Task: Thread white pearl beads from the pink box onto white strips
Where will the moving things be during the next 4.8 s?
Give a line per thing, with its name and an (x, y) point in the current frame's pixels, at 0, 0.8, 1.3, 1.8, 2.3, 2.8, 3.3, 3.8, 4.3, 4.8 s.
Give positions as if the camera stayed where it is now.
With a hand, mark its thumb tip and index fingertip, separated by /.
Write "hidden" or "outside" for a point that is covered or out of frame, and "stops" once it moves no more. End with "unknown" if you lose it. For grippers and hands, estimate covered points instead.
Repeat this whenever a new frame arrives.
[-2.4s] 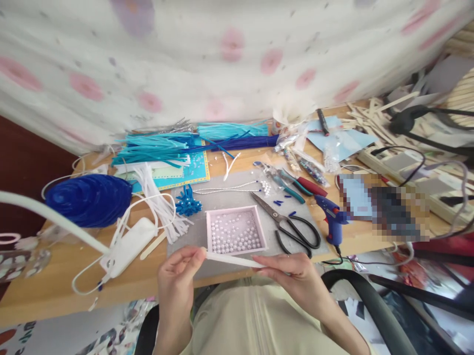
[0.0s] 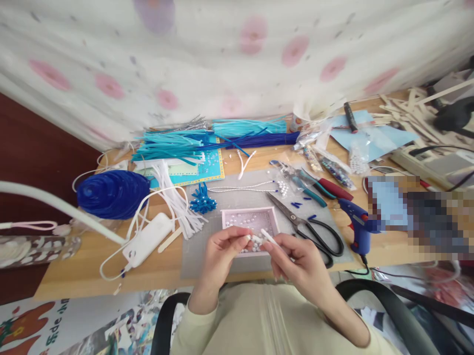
folded white pipe cleaner strip: (273, 242) (267, 250) (268, 249) (268, 250) (272, 247) (275, 249) (293, 253) (290, 250) (273, 246) (268, 248)
white pearl bead: (250, 238) (246, 244) (247, 244) (251, 248) (260, 252) (267, 255) (287, 251) (283, 250) (271, 258) (266, 260)
white pearl bead: hidden hidden hidden hidden hidden hidden (255, 219) (258, 222) (256, 236) (252, 241)
left hand: (251, 237)/(251, 234) (244, 244)/(248, 237) (244, 242)/(248, 236) (251, 247)/(252, 244) (262, 251)/(255, 233) (270, 254)/(261, 237) (254, 225)/(257, 220) (256, 225)/(259, 225) (262, 238)/(256, 235) (259, 242)/(255, 240)
right hand: (264, 242)/(273, 268) (256, 251)/(270, 277) (257, 250)/(272, 276) (257, 251)/(272, 277) (267, 249)/(274, 277) (275, 250)/(281, 278) (293, 240)/(286, 260) (291, 239)/(289, 254) (274, 246)/(273, 258) (268, 248)/(267, 259)

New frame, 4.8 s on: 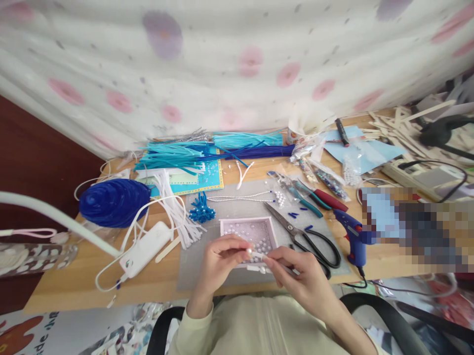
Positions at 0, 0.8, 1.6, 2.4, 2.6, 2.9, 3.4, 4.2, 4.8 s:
folded white pipe cleaner strip: (264, 257) (257, 263) (261, 267) (268, 262) (261, 258) (272, 278) (275, 283) (266, 283) (272, 278)
white pearl bead: (262, 270) (256, 276) (255, 277) (259, 260) (257, 261) (253, 262) hidden hidden hidden
white pearl bead: (249, 250) (243, 255) (252, 263) (266, 245) (257, 249) (250, 244) (255, 251) (247, 250) (253, 247)
left hand: (255, 251)/(251, 249) (247, 255)/(245, 252) (261, 268)/(257, 261) (252, 254)/(267, 232) (254, 238)/(267, 246) (249, 236)/(252, 242) (255, 240)/(255, 249) (247, 242)/(247, 248) (254, 237)/(253, 245)
right hand: (264, 258)/(263, 269) (258, 264)/(257, 274) (257, 266)/(260, 279) (263, 250)/(265, 268) (257, 261)/(252, 273) (432, 251)/(383, 239) outside/(453, 261) (408, 224)/(450, 219) (441, 220)/outside

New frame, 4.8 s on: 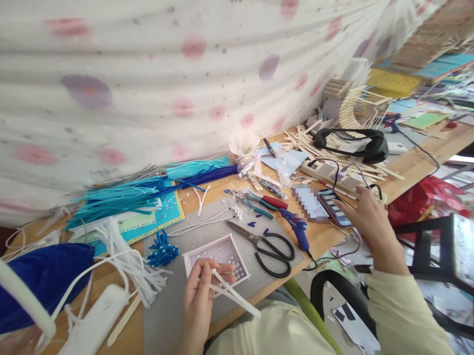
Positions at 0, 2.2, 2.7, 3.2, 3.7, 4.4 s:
folded white pipe cleaner strip: (235, 295) (227, 314) (232, 292) (227, 284) (221, 279) (226, 286)
white pearl bead: hidden hidden (223, 294) (219, 286) (215, 278) (219, 287)
white pearl bead: (214, 271) (207, 284) (224, 283) (223, 277) (218, 272) (222, 281)
left hand: (211, 260)/(215, 269) (203, 273)/(207, 281) (218, 272)/(221, 282) (218, 264)/(221, 274) (212, 268)/(224, 264) (217, 273)/(221, 280)
right hand: (334, 197)/(350, 187) (332, 195)/(345, 192) (222, 300)/(228, 319) (221, 283)/(233, 303) (215, 281)/(225, 299) (220, 289)/(226, 309)

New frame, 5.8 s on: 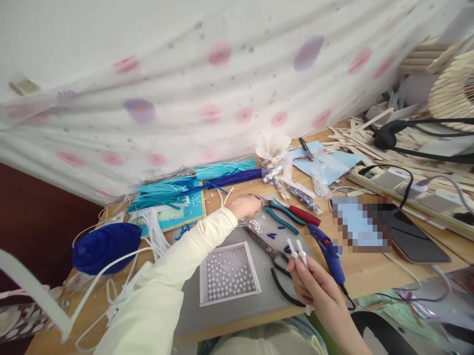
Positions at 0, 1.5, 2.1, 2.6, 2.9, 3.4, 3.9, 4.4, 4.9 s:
folded white pipe cleaner strip: (304, 266) (292, 258) (251, 285) (217, 285) (215, 280) (218, 276) (216, 276) (217, 278) (216, 280)
white pearl bead: (294, 254) (284, 250) (237, 281) (208, 275) (206, 271) (208, 269) (206, 270) (207, 272) (206, 277)
white pearl bead: (301, 253) (290, 248) (247, 273) (222, 275) (220, 271) (221, 268) (219, 268) (218, 270) (218, 273)
white pearl bead: hidden hidden (211, 259) (189, 262) (188, 258) (189, 257) (190, 257) (190, 259) (189, 261)
left hand: (263, 215)/(263, 209) (255, 203)/(255, 197) (206, 255)/(214, 251) (185, 258)/(191, 256) (184, 254)/(190, 253) (186, 252)/(192, 252) (187, 252)/(192, 252) (186, 254)/(192, 254) (185, 256)/(192, 256)
right hand: (296, 259)/(287, 273) (285, 254)/(279, 266) (235, 285)/(240, 303) (203, 282)/(225, 308) (200, 276)/(224, 303) (203, 273)/(220, 300) (201, 273)/(222, 300) (201, 276)/(218, 303) (199, 280)/(214, 306)

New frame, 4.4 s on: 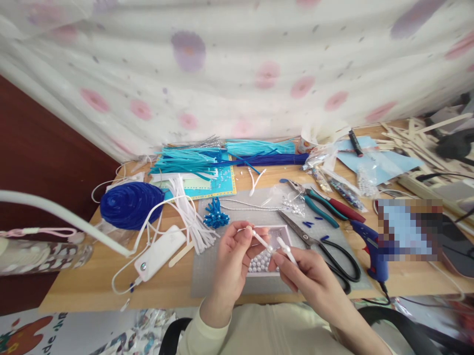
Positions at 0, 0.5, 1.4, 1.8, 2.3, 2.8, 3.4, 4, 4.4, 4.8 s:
folded white pipe cleaner strip: (290, 257) (291, 260) (289, 261) (287, 260) (277, 257) (268, 256) (268, 256) (270, 260) (273, 251) (273, 248)
white pearl bead: (287, 249) (287, 253) (286, 253) (284, 253) (274, 249) (269, 254) (268, 254) (270, 256) (271, 249) (271, 246)
white pearl bead: (253, 233) (253, 235) (259, 241) (258, 243) hidden hidden hidden hidden hidden hidden
white pearl bead: hidden hidden hidden hidden hidden (250, 238) (255, 242) (264, 252) (268, 244) (268, 241)
left hand: (255, 226)/(250, 228) (255, 229)/(251, 230) (258, 235)/(251, 235) (254, 235)/(247, 236) (248, 231)/(251, 231) (252, 238)/(255, 235) (257, 240)/(259, 239) (268, 249)/(268, 249) (258, 250)/(269, 233) (262, 256)/(269, 233)
right hand: (273, 252)/(280, 281) (274, 256)/(275, 283) (275, 256)/(273, 283) (272, 256)/(279, 284) (269, 256)/(259, 265) (271, 261)/(275, 288) (271, 259)/(281, 288) (273, 263)/(282, 288) (273, 256)/(278, 276) (273, 254)/(278, 275)

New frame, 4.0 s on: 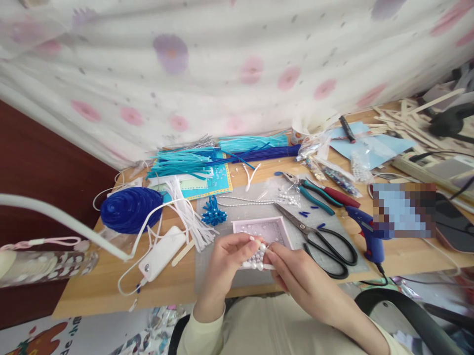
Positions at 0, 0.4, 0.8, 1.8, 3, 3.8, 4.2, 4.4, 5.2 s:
folded white pipe cleaner strip: (263, 249) (265, 241) (265, 239) (265, 240) (265, 246) (271, 245) (272, 246) (271, 251) (269, 253)
white pearl bead: hidden hidden hidden (256, 236) (256, 241) (256, 243) (255, 245) (253, 248) (248, 245)
white pearl bead: (263, 247) (264, 239) (264, 237) (262, 234) (262, 240) (266, 235) (269, 236) (269, 243) (266, 244)
white pearl bead: hidden hidden hidden (253, 232) (251, 237) (257, 238) (250, 240) (247, 242) (243, 242)
white pearl bead: (257, 243) (260, 234) (260, 232) (258, 229) (258, 236) (262, 231) (266, 230) (265, 238) (262, 238)
left hand: (260, 239)/(261, 240) (248, 241)/(260, 225) (252, 246)/(261, 224) (260, 237)/(261, 236) (259, 239)/(256, 244) (261, 240)/(263, 263) (251, 239)/(258, 238) (250, 239)/(254, 241) (257, 247)/(255, 250)
right hand: (265, 252)/(276, 275) (266, 246)/(272, 265) (266, 244)/(272, 263) (261, 244)/(266, 261) (261, 250)/(272, 273) (263, 248)/(271, 270) (264, 251)/(264, 272) (261, 254)/(262, 276) (260, 257)/(259, 278)

